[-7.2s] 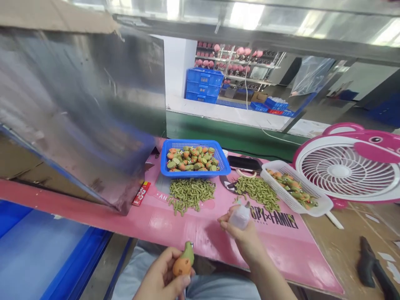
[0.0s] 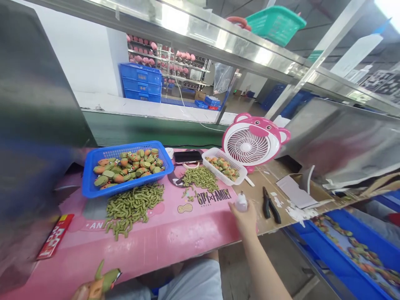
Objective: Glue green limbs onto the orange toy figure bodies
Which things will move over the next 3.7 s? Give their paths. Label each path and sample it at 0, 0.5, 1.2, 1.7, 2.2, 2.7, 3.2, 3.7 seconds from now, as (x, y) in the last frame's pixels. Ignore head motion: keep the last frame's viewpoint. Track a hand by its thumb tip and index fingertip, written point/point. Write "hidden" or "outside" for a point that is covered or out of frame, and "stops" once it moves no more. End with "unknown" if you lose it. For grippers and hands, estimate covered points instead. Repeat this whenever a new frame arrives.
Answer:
translucent glue bottle: (241, 203) (224, 191) (181, 251) (151, 290) (164, 269) (172, 230) (161, 243) (160, 246)
orange and green toy figure: hidden hidden (135, 264) (118, 259) (119, 253) (146, 261) (152, 266) (153, 268)
small green toy limb: hidden hidden (164, 264) outside (138, 282) (153, 247) hidden hidden
right hand: (228, 201)/(237, 203) (225, 192)/(225, 191) (164, 274)/(172, 253) outside (134, 285)/(153, 269) (157, 244)/(165, 235) (165, 252)/(157, 248) (162, 252)/(157, 249)

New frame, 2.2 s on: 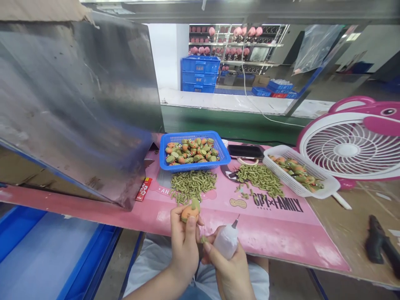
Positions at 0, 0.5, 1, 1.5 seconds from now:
translucent glue bottle: (226, 242) (236, 213) (221, 220) (218, 222)
orange and green toy figure: (191, 212) (208, 228) (210, 234) (211, 236)
small green toy limb: (203, 240) (216, 219) hidden hidden
left hand: (195, 214)/(190, 215) (210, 211)/(208, 221) (204, 213)/(210, 235) (204, 218)/(210, 238)
right hand: (202, 240)/(213, 237) (221, 219)/(227, 214) (223, 228)/(218, 222) (219, 227)/(216, 223)

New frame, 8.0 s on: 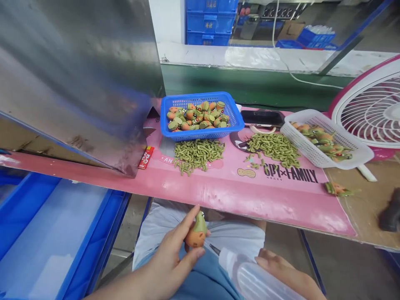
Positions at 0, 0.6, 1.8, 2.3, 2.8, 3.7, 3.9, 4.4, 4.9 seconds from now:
translucent glue bottle: (256, 280) (255, 279) hidden hidden (257, 235) (226, 143) (226, 143) (240, 175) (241, 197)
orange and green toy figure: (197, 232) (197, 231) (196, 231) (197, 232) (183, 214) (173, 210) (173, 211) (192, 206) (208, 195)
left hand: (199, 246)/(197, 206) (199, 247)/(200, 206) (197, 247)/(199, 207) (197, 245)/(199, 206) (187, 221)/(182, 195) (175, 215)/(174, 192) (175, 216)/(175, 194) (195, 214)/(192, 188) (217, 203)/(203, 172)
right hand: (243, 250)/(248, 275) (241, 247)/(242, 269) unknown

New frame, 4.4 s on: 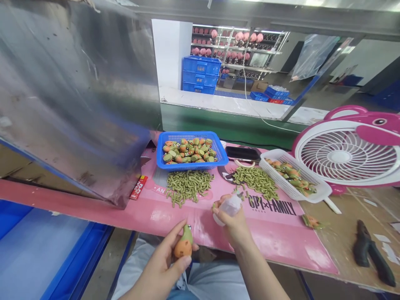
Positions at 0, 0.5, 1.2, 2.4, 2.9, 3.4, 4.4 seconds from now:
translucent glue bottle: (228, 209) (230, 233) (245, 247) (241, 252) (243, 254) (244, 254) (240, 246)
orange and green toy figure: (184, 243) (200, 231) (204, 239) (207, 244) (214, 254) (214, 253) (198, 237)
small green toy limb: hidden hidden (219, 243) (217, 248) (221, 267) (221, 264) hidden
left hand: (187, 253)/(185, 222) (208, 240)/(196, 206) (211, 253)/(206, 215) (206, 257)/(213, 222) (209, 267)/(228, 230) (216, 272)/(225, 225) (204, 239)/(209, 217)
right hand: (214, 209)/(222, 204) (214, 229)/(222, 224) (219, 242)/(231, 238) (217, 248)/(228, 242) (222, 260)/(231, 244) (224, 258)/(233, 244) (220, 245)/(230, 237)

